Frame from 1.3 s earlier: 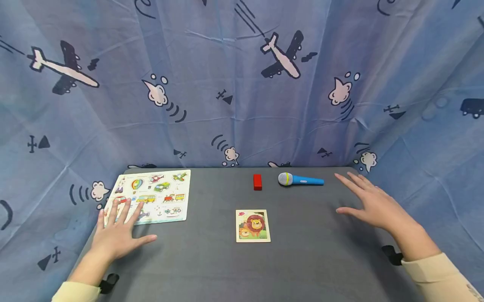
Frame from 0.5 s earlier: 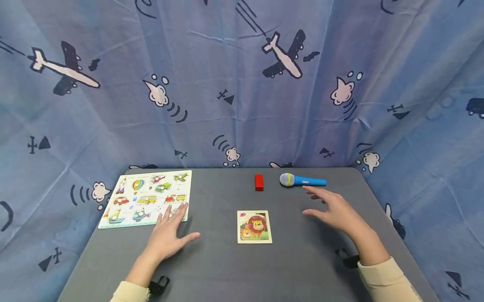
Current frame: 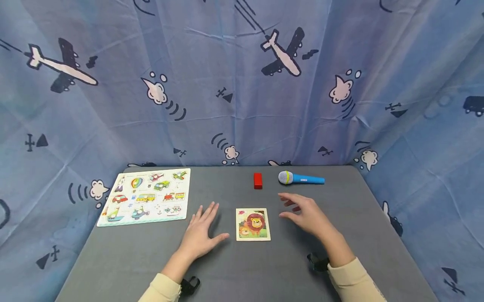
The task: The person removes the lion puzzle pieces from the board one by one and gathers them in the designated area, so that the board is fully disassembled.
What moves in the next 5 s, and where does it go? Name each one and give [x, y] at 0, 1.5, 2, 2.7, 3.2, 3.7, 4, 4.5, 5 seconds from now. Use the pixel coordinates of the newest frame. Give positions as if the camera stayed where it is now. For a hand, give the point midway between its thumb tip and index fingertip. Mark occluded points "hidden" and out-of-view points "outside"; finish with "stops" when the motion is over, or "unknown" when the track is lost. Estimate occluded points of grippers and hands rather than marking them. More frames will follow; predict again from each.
cream puzzle piece with red mark: [243, 214] [243, 214] [243, 213] [244, 212] [254, 205] [274, 202] [283, 202] stops
left hand: [231, 218] [250, 218] stops
right hand: [286, 204] [248, 216] [248, 215] [248, 215] [261, 202] [282, 199] [291, 198] [292, 199] [287, 192]

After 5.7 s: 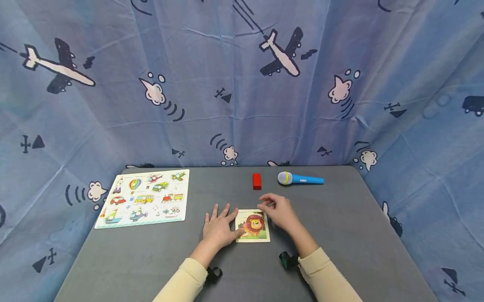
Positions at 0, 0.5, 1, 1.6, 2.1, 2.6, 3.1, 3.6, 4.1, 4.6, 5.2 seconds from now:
puzzle piece with top of mane: [252, 216] [252, 216] [251, 214] [252, 213] [251, 207] [273, 202] [295, 200] [297, 203] hidden hidden [298, 204]
right hand: [267, 202] [255, 212] [252, 219] [254, 218] [255, 207] [277, 202] [299, 200] [302, 202] [294, 197] [275, 204] [263, 214]

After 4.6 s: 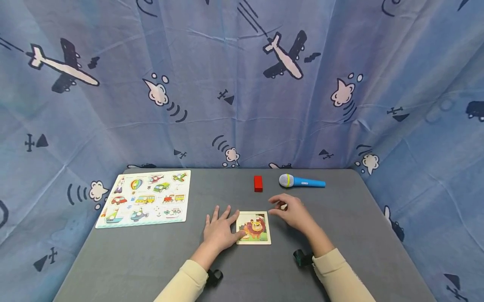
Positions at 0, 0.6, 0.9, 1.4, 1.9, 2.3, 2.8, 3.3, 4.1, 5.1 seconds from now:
puzzle piece with mane and leaves: [262, 218] [262, 217] [261, 217] [255, 217] [253, 217] [257, 216] [267, 212] [292, 211] [314, 206] [314, 208]
right hand: [277, 206] [264, 217] [264, 221] [265, 222] [258, 215] [262, 217] [270, 208] [297, 204] [322, 200] [324, 195]

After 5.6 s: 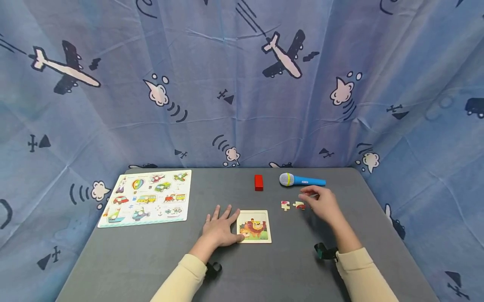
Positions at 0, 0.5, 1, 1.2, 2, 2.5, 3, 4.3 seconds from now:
green and orange puzzle piece: [244, 226] [244, 226] [244, 226] [244, 226] [245, 226] [244, 224] [249, 220] [287, 215]
right hand: [308, 193] [287, 200] [264, 214] [257, 218] [250, 226] [250, 224] [257, 214] [298, 214]

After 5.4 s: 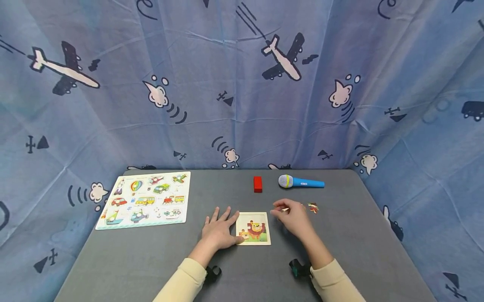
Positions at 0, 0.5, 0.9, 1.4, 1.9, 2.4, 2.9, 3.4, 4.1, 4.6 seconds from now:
red and orange center puzzle piece: [253, 227] [253, 227] [252, 226] [253, 226] [252, 224] [264, 222] [287, 221] [298, 221] stops
right hand: [281, 208] [264, 214] [258, 222] [258, 225] [258, 222] [272, 219] [294, 213] [306, 214] [309, 215] [305, 209]

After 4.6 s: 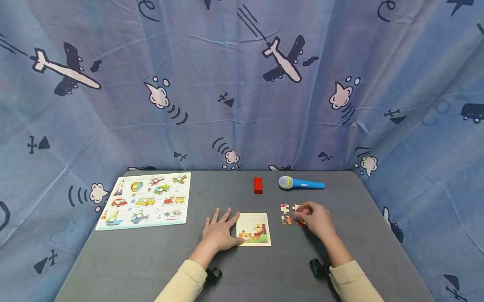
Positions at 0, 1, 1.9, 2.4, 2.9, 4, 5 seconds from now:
puzzle piece with lion cheek: [262, 229] [262, 229] [261, 227] [261, 226] [261, 225] [269, 220] [311, 219]
right hand: [305, 210] [273, 219] [266, 228] [266, 226] [264, 226] [275, 217] [320, 214]

